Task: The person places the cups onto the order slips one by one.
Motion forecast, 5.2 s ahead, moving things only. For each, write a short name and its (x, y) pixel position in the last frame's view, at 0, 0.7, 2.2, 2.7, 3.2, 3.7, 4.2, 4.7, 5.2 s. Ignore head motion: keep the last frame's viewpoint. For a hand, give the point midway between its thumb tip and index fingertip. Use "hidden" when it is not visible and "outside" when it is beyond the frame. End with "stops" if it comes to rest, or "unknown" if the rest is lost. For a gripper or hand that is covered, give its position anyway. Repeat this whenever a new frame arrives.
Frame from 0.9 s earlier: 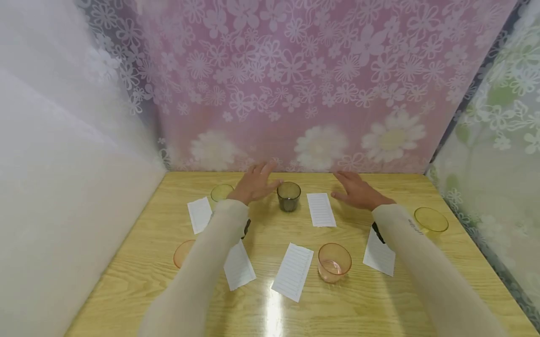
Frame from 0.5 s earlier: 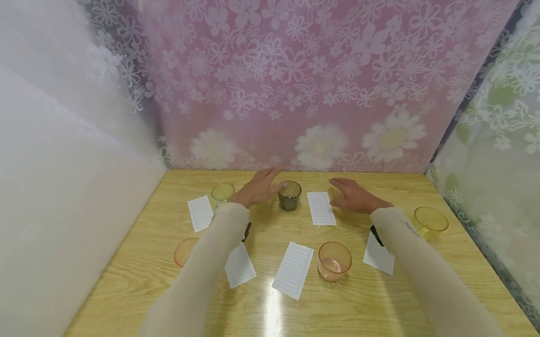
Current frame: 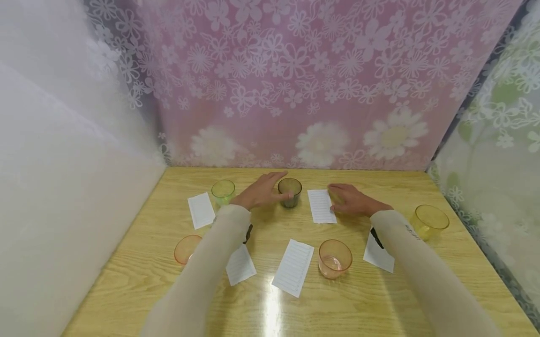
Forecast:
dark gray cup: (290, 192) (290, 192) (312, 194) stops
white order slip: (321, 206) (321, 206) (315, 213) stops
left hand: (296, 183) (296, 187) (319, 190) (319, 189) (309, 187) (300, 198) (299, 214) (299, 232) (296, 247)
right hand: (334, 197) (333, 202) (325, 204) (325, 203) (332, 201) (340, 204) (346, 213) (348, 221) (348, 226)

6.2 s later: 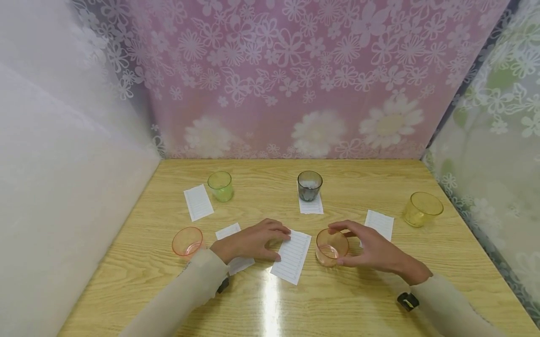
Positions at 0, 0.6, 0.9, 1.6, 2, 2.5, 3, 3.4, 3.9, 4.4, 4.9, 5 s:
pink translucent cup: (332, 246) (329, 244) (326, 242) (314, 241) (311, 242) stops
white order slip: (291, 256) (293, 257) (296, 256) (305, 257) (307, 259) (299, 263) stops
left hand: (291, 248) (293, 247) (296, 248) (301, 248) (304, 248) (304, 248) (292, 237) (272, 226) (242, 219) (217, 219) (204, 223) (202, 225)
right hand: (337, 243) (334, 240) (330, 239) (319, 239) (315, 241) (313, 240) (307, 231) (293, 225) (270, 227) (254, 232) (245, 240) (245, 241)

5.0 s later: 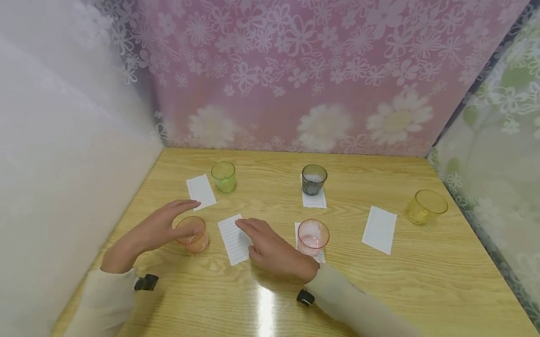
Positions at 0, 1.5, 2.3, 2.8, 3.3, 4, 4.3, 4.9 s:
pink translucent cup: (193, 235) (192, 234) (206, 227) (216, 227) (221, 229) stops
white order slip: (235, 241) (234, 239) (231, 241) (228, 243) (225, 250) stops
left hand: (207, 216) (202, 232) (215, 224) (226, 225) (231, 228) (232, 229) (231, 225) (216, 200)
right hand: (249, 233) (253, 232) (246, 234) (245, 239) (241, 243) (241, 242) (244, 234) (248, 205)

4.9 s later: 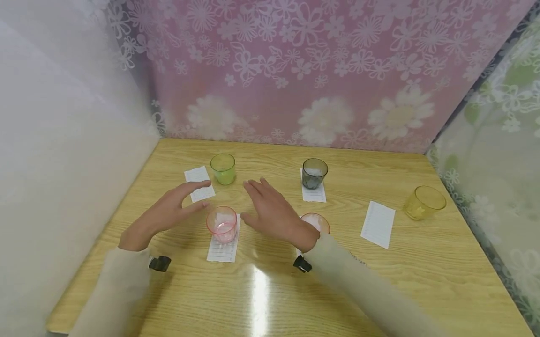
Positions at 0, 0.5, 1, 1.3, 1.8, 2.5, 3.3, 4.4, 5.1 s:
white order slip: (198, 181) (198, 181) (198, 181) (198, 181) (198, 181) (198, 181) (200, 183) (204, 182) (215, 186)
left hand: (217, 193) (205, 176) (198, 173) (195, 174) (196, 177) (201, 181) (201, 186) (206, 184) (215, 184)
right hand: (249, 199) (247, 171) (242, 154) (240, 151) (229, 155) (234, 161) stops

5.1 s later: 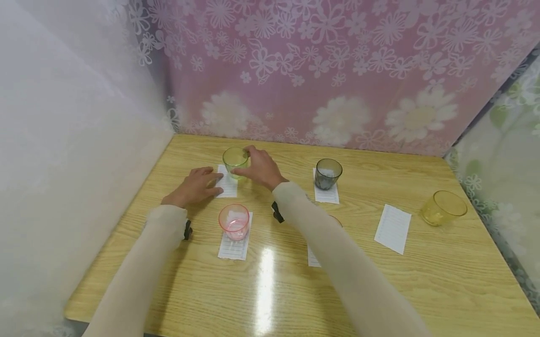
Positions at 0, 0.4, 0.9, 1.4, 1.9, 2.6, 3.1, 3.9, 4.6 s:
green translucent cup: (235, 163) (233, 166) (232, 171) (232, 174) stops
left hand: (228, 182) (232, 182) (233, 185) (233, 184) (230, 181) (245, 160) (273, 152) (322, 161) (363, 180)
right hand: (244, 160) (242, 163) (241, 168) (239, 171) (241, 163) (280, 142) (310, 142) (354, 148) (405, 162)

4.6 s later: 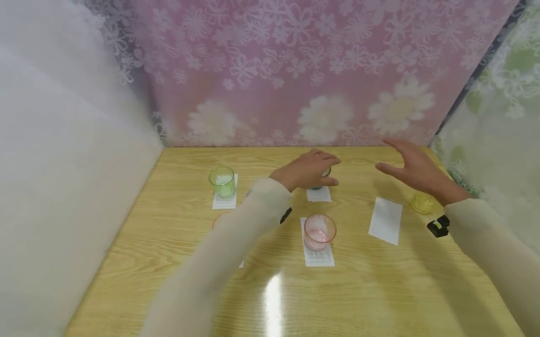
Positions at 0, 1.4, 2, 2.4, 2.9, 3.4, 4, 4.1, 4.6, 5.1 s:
yellow translucent cup: (424, 202) (424, 202) (424, 202) (424, 202) (426, 192) (425, 190) (419, 189) (418, 189) (407, 194) (397, 197)
left hand: (346, 172) (381, 201) (383, 213) (385, 215) (382, 218) (380, 218) (384, 221) stops
right hand: (384, 152) (430, 171) (434, 182) (435, 184) (436, 186) (436, 185) (429, 185) (426, 185) (416, 191) (405, 195)

